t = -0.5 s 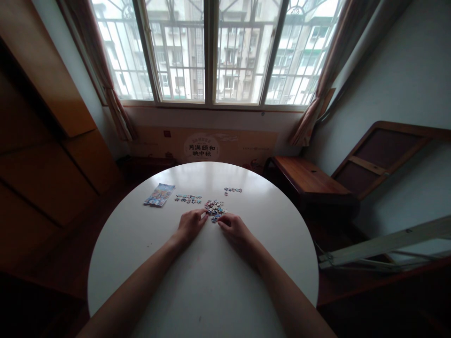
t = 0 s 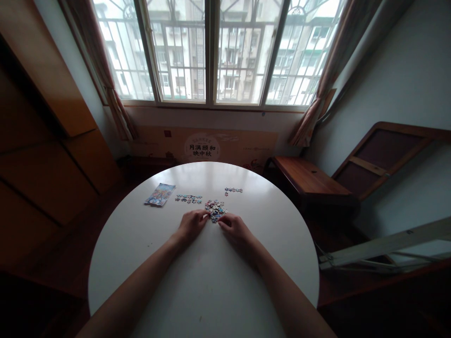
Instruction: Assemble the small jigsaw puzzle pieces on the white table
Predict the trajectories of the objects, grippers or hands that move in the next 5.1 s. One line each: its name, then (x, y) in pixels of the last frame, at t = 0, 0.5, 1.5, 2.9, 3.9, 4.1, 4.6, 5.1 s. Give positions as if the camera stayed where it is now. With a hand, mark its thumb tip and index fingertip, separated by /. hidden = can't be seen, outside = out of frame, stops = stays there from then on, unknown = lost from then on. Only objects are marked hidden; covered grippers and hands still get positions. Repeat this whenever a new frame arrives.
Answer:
left hand: (208, 217)/(211, 214) (209, 219)/(208, 218) (217, 222)/(217, 223) (217, 222)/(219, 218) stops

